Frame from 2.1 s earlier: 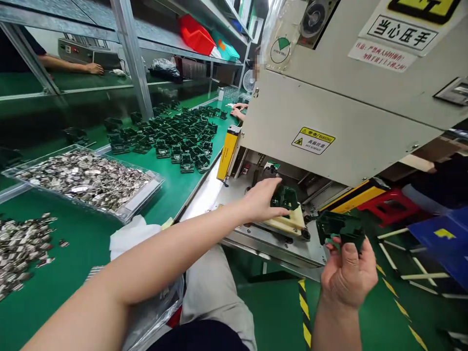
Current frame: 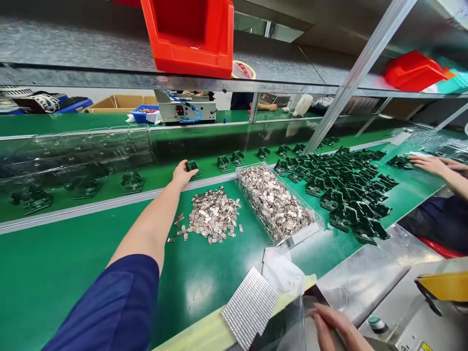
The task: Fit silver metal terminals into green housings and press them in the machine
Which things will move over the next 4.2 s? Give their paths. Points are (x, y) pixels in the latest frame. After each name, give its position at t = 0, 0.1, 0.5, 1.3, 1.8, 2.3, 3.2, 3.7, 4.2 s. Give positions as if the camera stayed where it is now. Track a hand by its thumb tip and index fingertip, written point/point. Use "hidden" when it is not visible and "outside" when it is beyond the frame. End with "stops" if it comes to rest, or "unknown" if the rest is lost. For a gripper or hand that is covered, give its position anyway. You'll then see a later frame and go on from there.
green plastic housing: (132, 182) (132, 182) (132, 182) (126, 180) (166, 211) (247, 287) (247, 292) (244, 291) (262, 326)
silver metal terminal: hidden hidden (242, 225) (247, 237) (251, 247) (251, 297) hidden hidden hidden
left hand: (199, 170)/(188, 160) (197, 171)/(184, 160) (136, 195)/(126, 191) (143, 185)/(117, 170) (180, 220)/(166, 209) (248, 297)/(244, 266) (242, 298)/(245, 272) (241, 292)/(242, 273) (257, 321)/(254, 292)

